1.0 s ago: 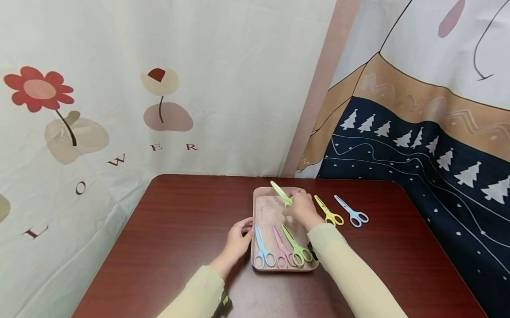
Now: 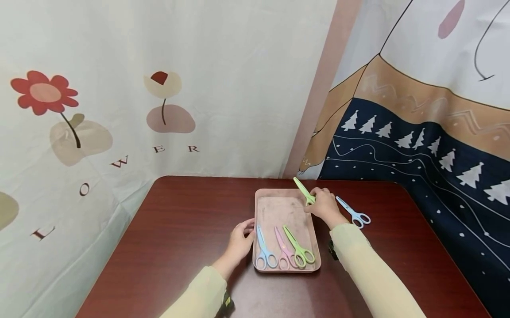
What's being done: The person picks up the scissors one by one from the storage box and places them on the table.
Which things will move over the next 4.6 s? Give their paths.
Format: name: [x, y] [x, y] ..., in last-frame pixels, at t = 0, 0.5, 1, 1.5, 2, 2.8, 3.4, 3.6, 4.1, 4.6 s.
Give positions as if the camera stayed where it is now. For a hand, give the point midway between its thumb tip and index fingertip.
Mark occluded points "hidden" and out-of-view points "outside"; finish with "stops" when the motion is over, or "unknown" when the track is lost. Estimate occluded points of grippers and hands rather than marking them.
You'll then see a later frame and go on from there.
light green scissors: [308, 196] [318, 198] [329, 200] [338, 203] [347, 204] [367, 207] [379, 212] [380, 213] stops
right hand: [302, 202] [311, 203] [322, 205] [332, 208] [342, 210] [361, 213] [374, 218] [376, 220] stops

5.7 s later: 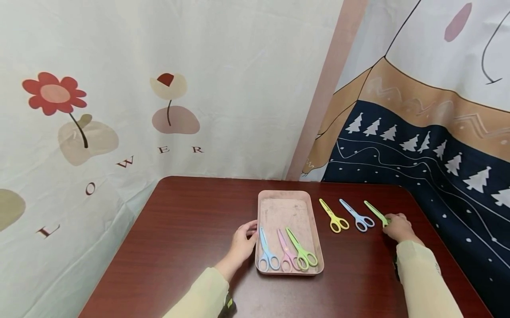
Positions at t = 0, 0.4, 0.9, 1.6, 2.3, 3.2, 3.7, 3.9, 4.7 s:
right hand: [381, 224] [378, 222] [371, 208] [340, 196] [304, 207] [287, 235] [285, 250] [286, 255] [293, 262]

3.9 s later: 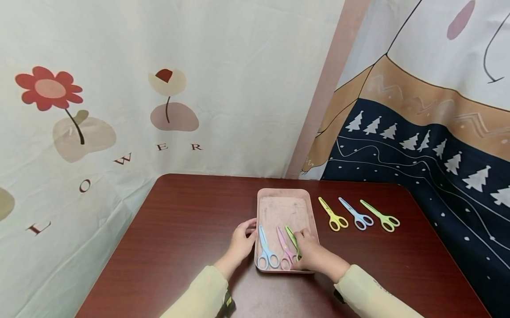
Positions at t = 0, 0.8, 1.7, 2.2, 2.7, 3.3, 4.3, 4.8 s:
light green scissors: [298, 246] [298, 247] [295, 247] [295, 238] [298, 231] [309, 223] [332, 225] [341, 233]
right hand: [285, 253] [292, 261] [292, 260] [290, 250] [292, 243] [302, 232] [326, 234] [335, 244]

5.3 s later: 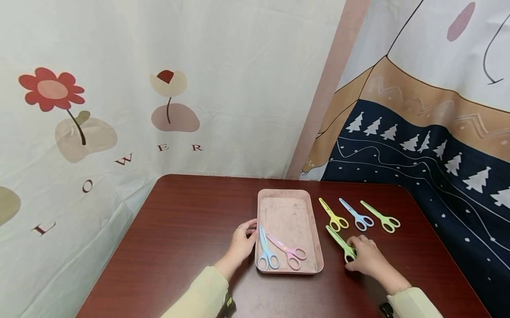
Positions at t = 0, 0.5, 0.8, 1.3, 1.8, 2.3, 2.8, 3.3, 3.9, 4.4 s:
right hand: [341, 257] [344, 263] [344, 263] [344, 262] [345, 262] [345, 262] [345, 261] [343, 263] [339, 255] [329, 237]

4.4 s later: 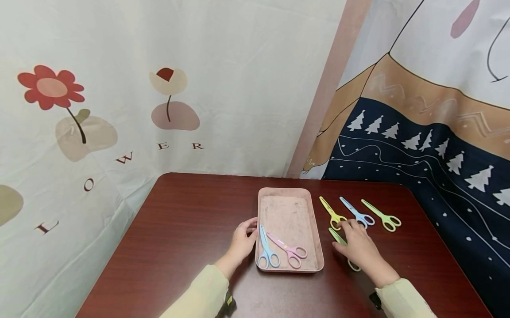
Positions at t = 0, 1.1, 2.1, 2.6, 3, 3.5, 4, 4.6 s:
right hand: [330, 236] [289, 236] [276, 248] [279, 252] [281, 256] [283, 260] [286, 260] [288, 257]

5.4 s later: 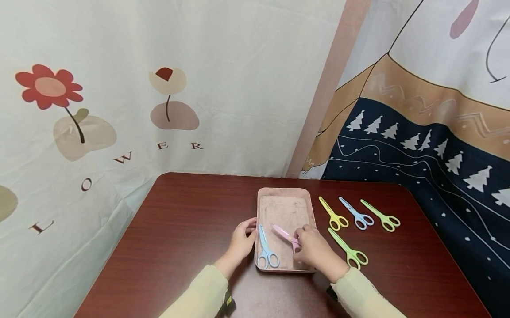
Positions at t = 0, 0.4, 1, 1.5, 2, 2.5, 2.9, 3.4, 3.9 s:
pink scissors: [292, 240] [301, 234] [316, 228] [329, 227] [345, 225] [359, 230] [371, 236] [378, 242] [379, 249]
right hand: [291, 250] [297, 244] [311, 237] [324, 235] [339, 235] [355, 239] [367, 244] [374, 250] [376, 257]

